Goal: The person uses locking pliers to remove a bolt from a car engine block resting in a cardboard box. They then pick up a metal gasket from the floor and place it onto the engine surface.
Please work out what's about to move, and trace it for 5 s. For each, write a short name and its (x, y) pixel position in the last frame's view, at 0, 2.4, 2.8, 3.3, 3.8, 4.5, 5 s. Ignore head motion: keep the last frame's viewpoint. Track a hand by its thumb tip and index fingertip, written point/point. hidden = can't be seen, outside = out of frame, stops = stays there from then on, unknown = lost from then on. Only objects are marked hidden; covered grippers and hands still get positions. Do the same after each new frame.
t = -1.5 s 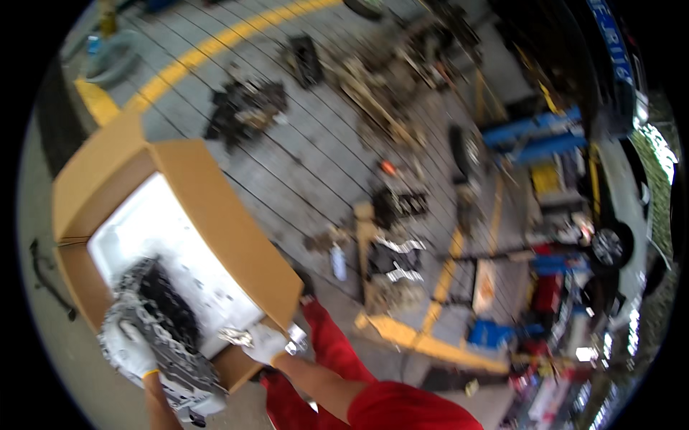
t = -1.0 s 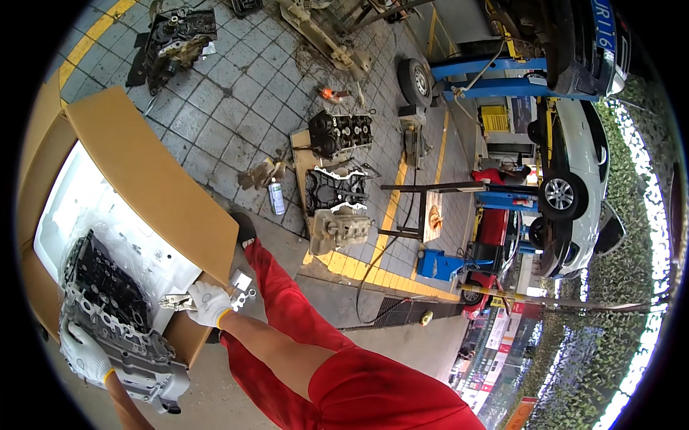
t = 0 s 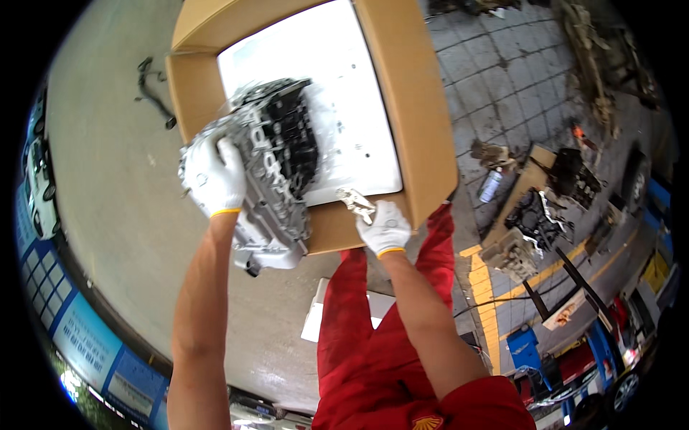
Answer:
silver locking pliers: (358, 204) (352, 119) (354, 117) stops
left hand: (222, 138)/(220, 134) (309, 206)/(322, 201) (294, 201)/(298, 193) (293, 203)/(299, 198) stops
right hand: (361, 216)/(378, 212) (368, 119)/(366, 105) (370, 118)/(368, 102) (372, 117)/(369, 100) (370, 117)/(369, 101) (373, 118)/(370, 103) (377, 115)/(376, 110)

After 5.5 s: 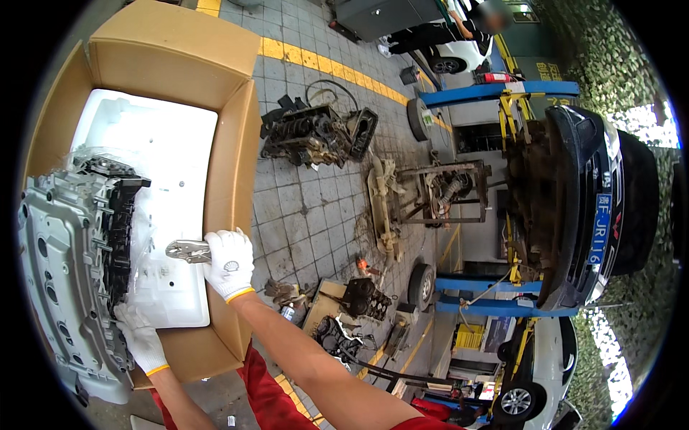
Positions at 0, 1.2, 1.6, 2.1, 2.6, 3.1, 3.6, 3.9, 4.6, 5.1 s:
silver locking pliers: (192, 252) (203, 242) stops
right hand: (205, 254)/(208, 237) (217, 248)/(217, 232) stops

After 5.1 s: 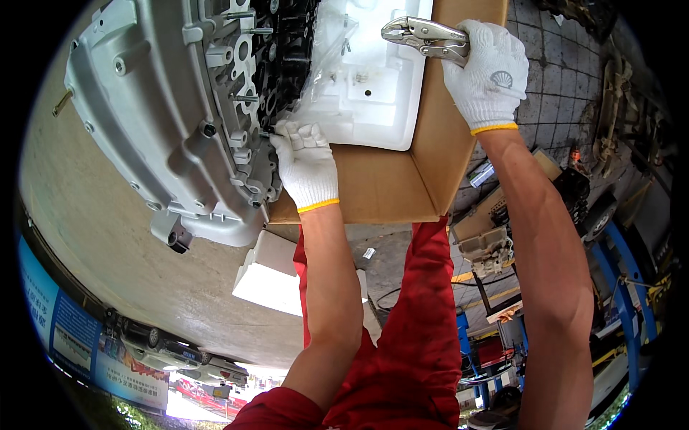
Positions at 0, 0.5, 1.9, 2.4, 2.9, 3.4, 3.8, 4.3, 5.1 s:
silver locking pliers: (428, 38) (430, 38) (437, 40) (437, 41) (438, 42) (420, 56) (436, 45) (409, 30) (379, 59)
left hand: (269, 136)/(281, 127) (270, 137)/(282, 129) (273, 137)/(285, 128) (273, 135)/(287, 129) (276, 137)/(288, 125) (272, 142)/(281, 131) (288, 121)/(293, 113) (257, 118)/(269, 106) (252, 100)/(263, 100)
right hand: (452, 49)/(462, 25) (454, 48)/(463, 25) (460, 50)/(470, 26) (459, 51)/(468, 28) (455, 53)/(468, 33) (439, 65)/(448, 39) (442, 45)/(448, 28) (423, 39)/(423, 18) (407, 55)/(394, 34)

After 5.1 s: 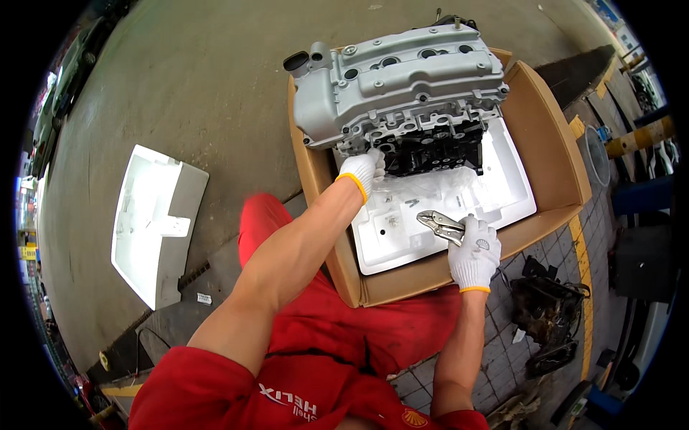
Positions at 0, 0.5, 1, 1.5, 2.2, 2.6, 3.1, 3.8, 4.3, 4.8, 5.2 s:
silver locking pliers: (444, 226) (446, 220) (451, 220) (450, 223) (441, 222) (442, 223) (449, 225) (451, 227) (460, 223) (459, 223) (453, 227)
left hand: (377, 148)/(381, 156) (377, 144)/(379, 151) (385, 148)/(387, 156) (386, 143)/(382, 152) (371, 139)/(377, 150) (379, 142)/(378, 154) (380, 143)/(384, 154) (385, 143)/(384, 156) (404, 143)/(408, 154) (402, 141)/(403, 151) (393, 146)/(389, 155)
right hand: (454, 242)/(466, 226) (456, 235)/(468, 220) (458, 235)/(471, 221) (458, 235)/(471, 222) (456, 233)/(464, 227) (454, 237)/(467, 227) (457, 238)/(470, 224) (458, 239)/(471, 227) (464, 240)/(481, 221) (462, 237)/(479, 216) (461, 240)/(473, 227)

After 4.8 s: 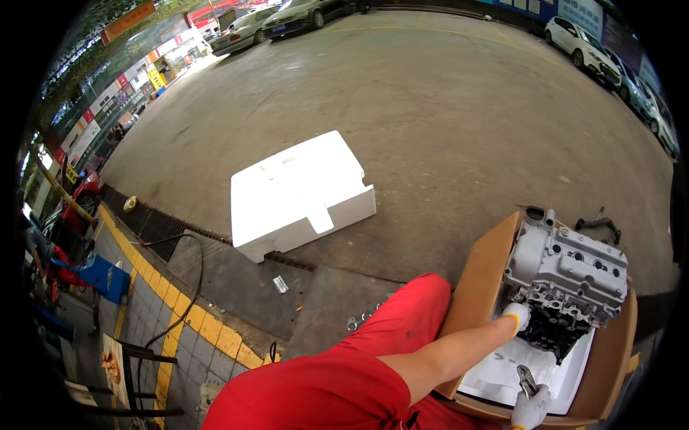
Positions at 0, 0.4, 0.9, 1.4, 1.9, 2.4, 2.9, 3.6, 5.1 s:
silver locking pliers: (527, 383) (522, 384) (521, 386) (520, 385) (521, 384) (521, 383) (523, 384) (547, 359) (533, 320)
left hand: (529, 304)/(526, 311) (523, 304)/(516, 309) (523, 303)/(517, 309) (522, 306)/(517, 310) (520, 302)/(517, 308) (520, 304)/(515, 307) (528, 326)/(519, 332) (503, 357)/(490, 348) (470, 373)/(476, 353)
right hand: (523, 393)/(542, 386) (520, 395)/(533, 391) (517, 395)/(533, 390) (517, 396)/(532, 391) (517, 395)/(532, 391) (518, 395)/(533, 390) (519, 396)/(535, 391) (541, 367)/(560, 361) (541, 330)/(555, 317)

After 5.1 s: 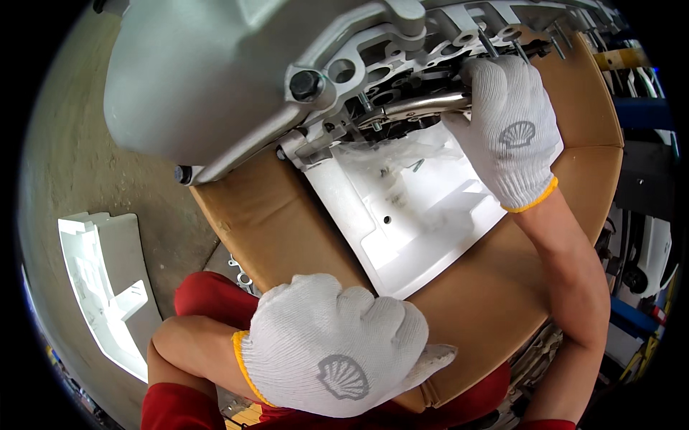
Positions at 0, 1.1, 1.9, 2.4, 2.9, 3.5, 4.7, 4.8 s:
silver locking pliers: (420, 107) (406, 118) (400, 122) (410, 116) (544, 223) (441, 142) (405, 101) (408, 101)
left hand: (412, 357)/(383, 330) (407, 358)/(384, 329) (428, 319)/(381, 321) (437, 300)/(385, 298) (431, 282)/(413, 251) (423, 255)/(398, 226) outside outside
right hand: (455, 110)/(465, 70) (426, 123)/(441, 107) (406, 134)/(430, 113) (397, 147)/(435, 130) (516, 209)/(474, 178) (422, 174)/(429, 188) (429, 130)/(437, 106) (435, 129)/(443, 104)

